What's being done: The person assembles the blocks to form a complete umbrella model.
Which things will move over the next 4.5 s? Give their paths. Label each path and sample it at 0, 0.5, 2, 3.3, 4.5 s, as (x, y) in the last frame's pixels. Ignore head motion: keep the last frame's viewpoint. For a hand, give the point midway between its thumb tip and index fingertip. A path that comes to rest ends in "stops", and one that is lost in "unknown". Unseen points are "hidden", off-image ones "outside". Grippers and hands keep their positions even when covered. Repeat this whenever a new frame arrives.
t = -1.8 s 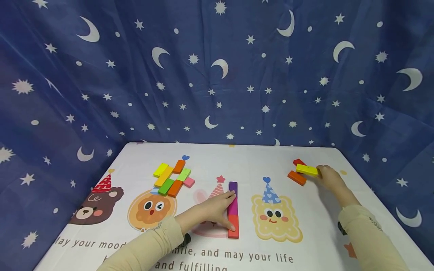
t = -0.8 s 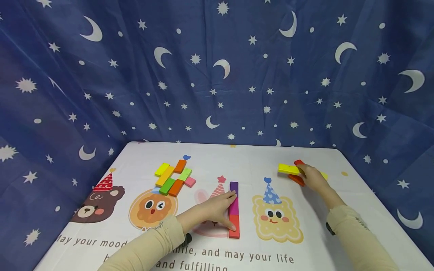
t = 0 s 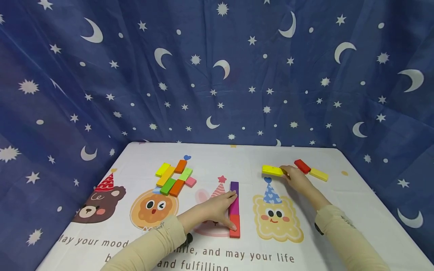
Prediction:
bright yellow block: (273, 171) (264, 173) (247, 177) stops
right hand: (280, 172) (271, 174) (254, 177) (252, 182) (251, 182)

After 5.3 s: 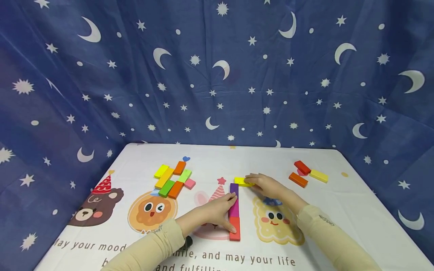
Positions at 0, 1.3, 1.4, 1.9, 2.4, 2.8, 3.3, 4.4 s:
right hand: (248, 184) (242, 190) stops

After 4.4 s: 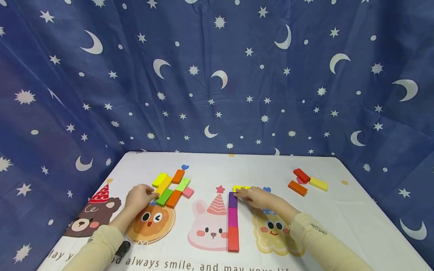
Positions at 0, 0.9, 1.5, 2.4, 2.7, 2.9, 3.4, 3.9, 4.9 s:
golden yellow block: (163, 186) (163, 186) (160, 185) (170, 180) (176, 179) (183, 178) (199, 179) (209, 181) (221, 187)
left hand: (154, 194) (158, 194) (154, 196) (163, 188) (170, 186) (176, 187) (191, 184) (199, 183) (210, 187)

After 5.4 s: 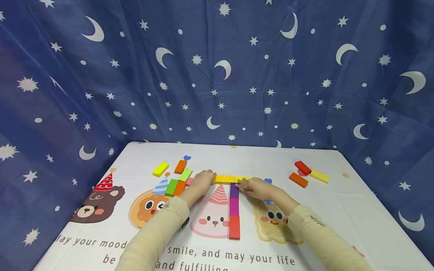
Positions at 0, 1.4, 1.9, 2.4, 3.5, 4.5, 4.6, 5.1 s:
left hand: (214, 181) (218, 178) (234, 188) stops
right hand: (240, 190) (240, 191) (240, 188) (247, 181) (247, 181) (263, 178) (265, 178) (285, 174)

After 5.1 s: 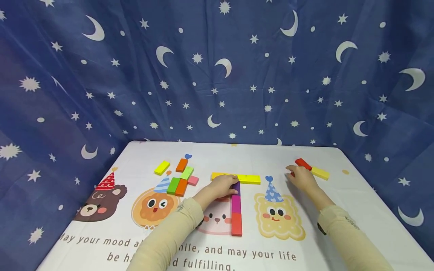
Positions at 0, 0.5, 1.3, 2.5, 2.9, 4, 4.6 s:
orange block: (298, 176) (296, 175) (297, 176) (294, 179) (285, 179) (267, 173) (265, 173)
right hand: (286, 172) (297, 174) (301, 178) (294, 176) (283, 176) (268, 169) (266, 171)

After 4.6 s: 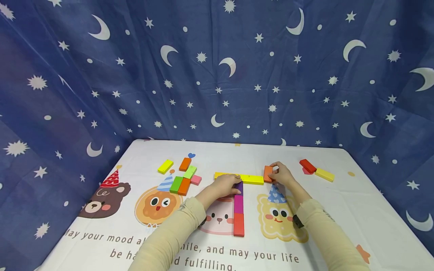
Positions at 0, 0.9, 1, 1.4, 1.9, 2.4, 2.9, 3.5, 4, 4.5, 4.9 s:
right hand: (269, 171) (267, 173) (267, 173) (267, 173) (273, 170) (292, 168) (318, 166) (332, 174) (333, 178) (332, 178) (335, 176)

